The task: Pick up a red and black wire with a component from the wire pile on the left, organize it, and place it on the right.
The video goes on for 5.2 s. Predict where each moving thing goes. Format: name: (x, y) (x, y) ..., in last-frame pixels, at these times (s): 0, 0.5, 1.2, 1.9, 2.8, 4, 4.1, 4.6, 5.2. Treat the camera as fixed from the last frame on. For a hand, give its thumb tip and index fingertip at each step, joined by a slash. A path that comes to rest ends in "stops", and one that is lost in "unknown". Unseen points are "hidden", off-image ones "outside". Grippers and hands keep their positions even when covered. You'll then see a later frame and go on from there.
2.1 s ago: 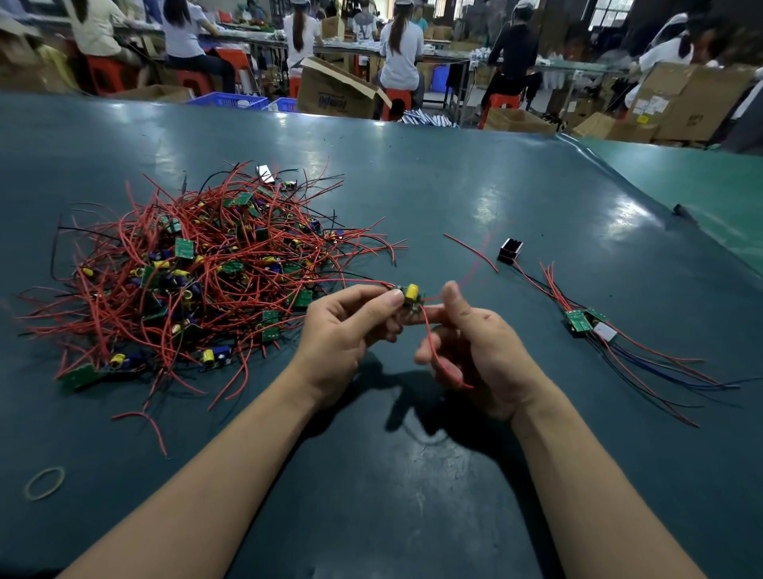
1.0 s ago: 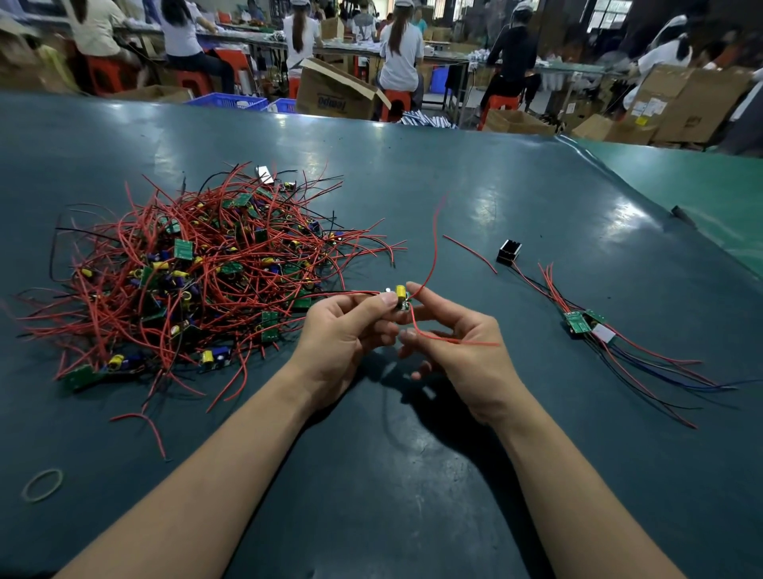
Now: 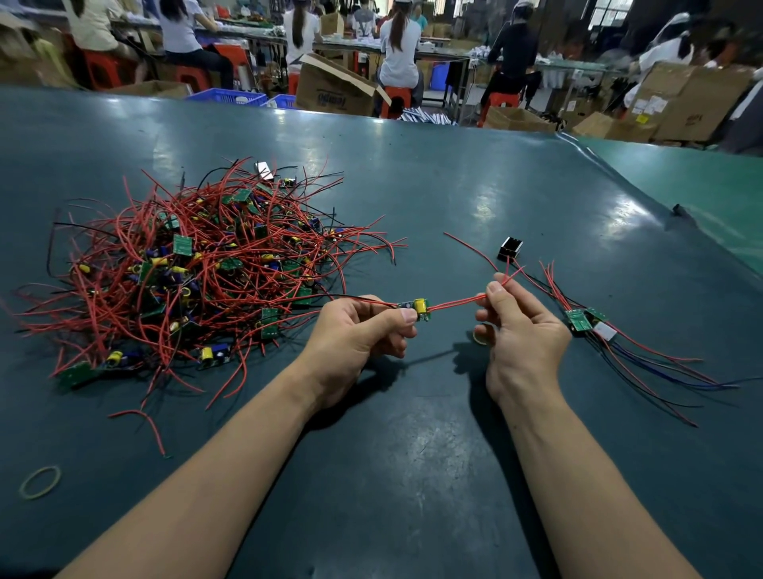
small circuit board with red and black wires: (416, 309) (420, 313) (420, 314) (413, 302) (425, 330) (421, 348) (420, 349) (426, 327) hidden
left hand: (410, 316)/(410, 325) (418, 323)/(419, 333) (417, 324)/(418, 334) (412, 315)/(410, 322) (419, 325)/(429, 330) (416, 347)/(411, 352) (414, 346)/(410, 352) (418, 312)/(432, 322) (328, 262)/(335, 271)
right hand: (487, 286)/(489, 278) (502, 287)/(518, 289) (524, 284)/(530, 289) (472, 280)/(462, 289) (438, 297)/(415, 310) (489, 284)/(473, 284) (489, 288)/(473, 289) (428, 304)/(422, 332) (526, 290)/(517, 293)

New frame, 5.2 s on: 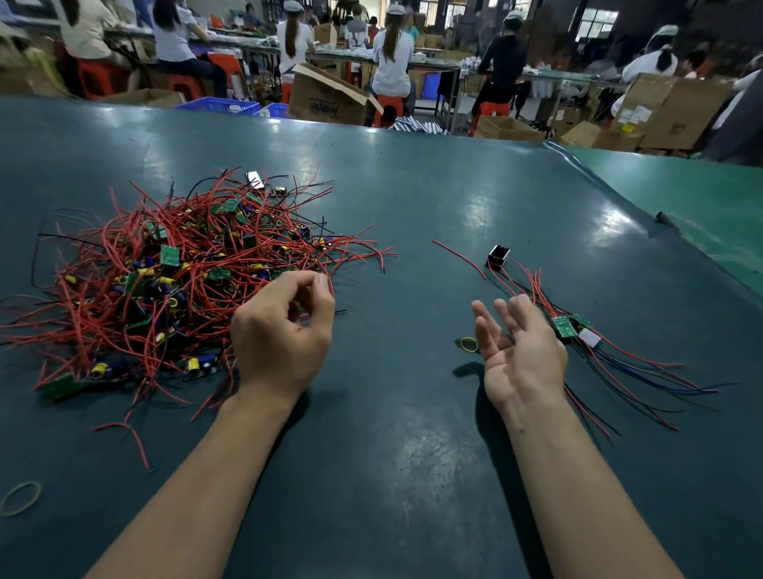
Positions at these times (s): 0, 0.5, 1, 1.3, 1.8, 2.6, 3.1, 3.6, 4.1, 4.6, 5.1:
small circuit board with red and black wires: (291, 305) (291, 305) (291, 305) (294, 297) (325, 302) (396, 313) (383, 310) (398, 316) (394, 311) (395, 314) (412, 316)
left hand: (314, 273)/(322, 281) (259, 297)/(249, 296) (299, 302)/(286, 278) (302, 290)/(288, 282) (303, 299)/(302, 302) (404, 320)/(389, 296) (370, 295)/(372, 297) (394, 320)/(391, 308) (386, 314)/(389, 306) (386, 315)/(389, 307) (383, 340)/(406, 314)
right hand: (513, 298)/(504, 301) (489, 292)/(483, 292) (481, 294)/(469, 292) (480, 293)/(469, 293) (475, 292)/(465, 292) (412, 302)/(387, 313) (418, 305)/(412, 308) (414, 310)/(413, 311) (496, 282)/(489, 290) (516, 282)/(494, 308) (421, 304)/(415, 311)

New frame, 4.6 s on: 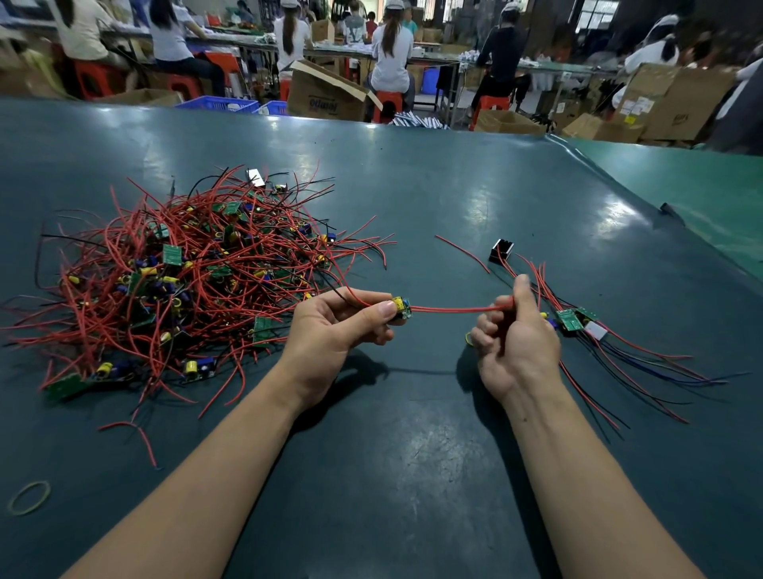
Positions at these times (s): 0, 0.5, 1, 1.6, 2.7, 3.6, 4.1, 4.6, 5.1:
small circuit board with red and black wires: (399, 308) (417, 310) (400, 300) (398, 301) (402, 314) (400, 305) (365, 274) (386, 294) (542, 292)
left hand: (390, 310)/(393, 302) (387, 335)/(411, 308) (388, 306)/(387, 292) (397, 311)/(380, 305) (402, 322)/(385, 317) (396, 313)/(382, 309) (358, 282)/(359, 283) (377, 295)/(376, 292) (368, 289)/(381, 290)
right hand: (520, 275)/(499, 301) (425, 298)/(419, 305) (417, 304)/(415, 300) (434, 285)/(422, 300) (482, 295)/(478, 267) (425, 296)/(419, 299) (500, 261)/(435, 272) (408, 318)/(398, 290) (519, 282)/(513, 292)

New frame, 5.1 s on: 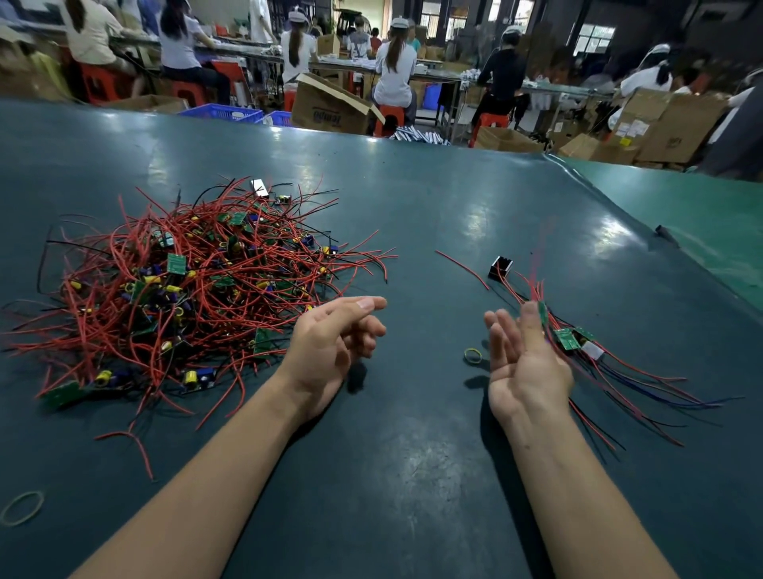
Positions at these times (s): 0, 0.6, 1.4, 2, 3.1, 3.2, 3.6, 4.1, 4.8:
small circuit board with red and black wires: (176, 265) (176, 265) (183, 261) hidden hidden hidden (455, 315) (477, 328) (410, 320)
left hand: (370, 305)/(382, 305) (276, 307)/(262, 287) (205, 303)/(193, 272) (216, 287)/(209, 261) (378, 319)/(399, 293) (404, 342)/(428, 321) (431, 362)/(433, 354) (404, 333)/(400, 293) (420, 337)/(421, 328)
right hand: (519, 301)/(513, 311) (481, 301)/(475, 310) (471, 309)/(463, 316) (476, 303)/(460, 317) (428, 311)/(393, 321) (425, 317)/(395, 318) (462, 307)/(449, 294) (484, 315)/(474, 303) (415, 315)/(423, 325)

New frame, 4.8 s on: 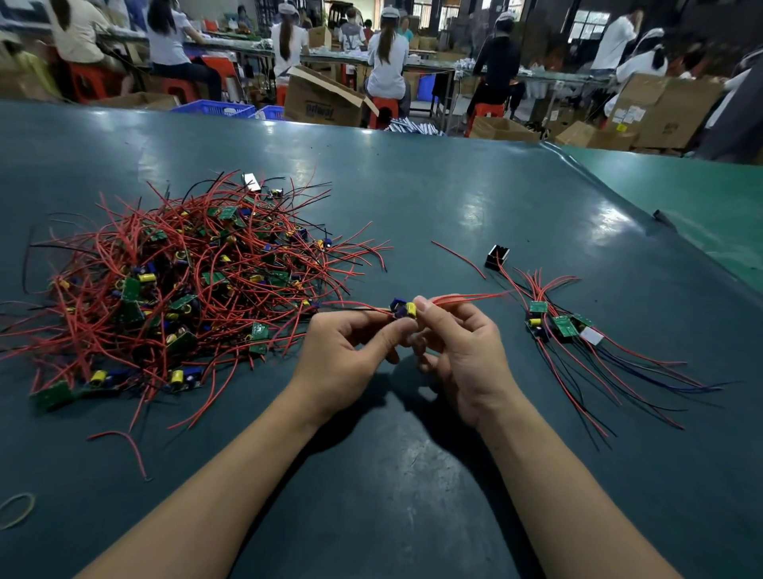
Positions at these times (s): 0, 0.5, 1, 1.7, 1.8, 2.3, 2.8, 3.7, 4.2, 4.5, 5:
small circuit board with red and black wires: (404, 309) (393, 310) (369, 297) (394, 311) (396, 313) (377, 299) (370, 298) (406, 352) (411, 367) (410, 373) (408, 356)
left hand: (415, 327)/(416, 318) (395, 308)/(397, 315) (371, 288)/(377, 310) (399, 312)/(406, 322) (400, 315)/(406, 326) (378, 294)/(381, 303) (380, 304)/(377, 310) (414, 337)/(403, 346) (426, 355)/(409, 364) (426, 361)/(407, 366) (418, 340)/(410, 352)
right hand: (410, 305)/(418, 314) (420, 297)/(416, 300) (493, 288)/(492, 298) (439, 299)/(426, 295) (440, 299)/(429, 295) (493, 290)/(492, 294) (452, 288)/(440, 297) (428, 300)/(437, 306) (487, 284)/(503, 314) (496, 284)/(504, 314) (413, 317)/(399, 326)

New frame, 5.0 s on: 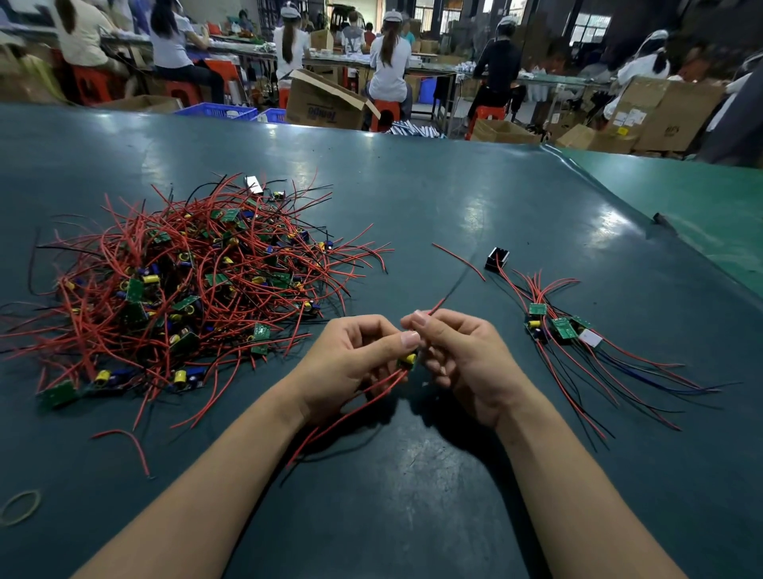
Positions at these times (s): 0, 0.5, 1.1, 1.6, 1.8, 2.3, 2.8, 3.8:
small circuit board with red and black wires: (408, 357) (397, 355) (452, 305) (543, 314) stops
small circuit board with red and black wires: (217, 281) (217, 281) (217, 281) (217, 281) (222, 285) (234, 295) (244, 304) (339, 287)
left hand: (417, 341)/(409, 354) (409, 340)/(395, 352) (380, 310)/(400, 299) (310, 288)/(311, 286) (253, 299)/(246, 284) (222, 291)/(204, 262) (248, 303)/(227, 271) (350, 280)/(343, 265)
right hand: (412, 318)/(399, 328) (508, 282)/(483, 289) (428, 296)/(419, 322) (497, 292)/(489, 299) (480, 294)/(469, 288) (476, 304)/(466, 290) (471, 305)/(463, 289) (453, 310)/(446, 294)

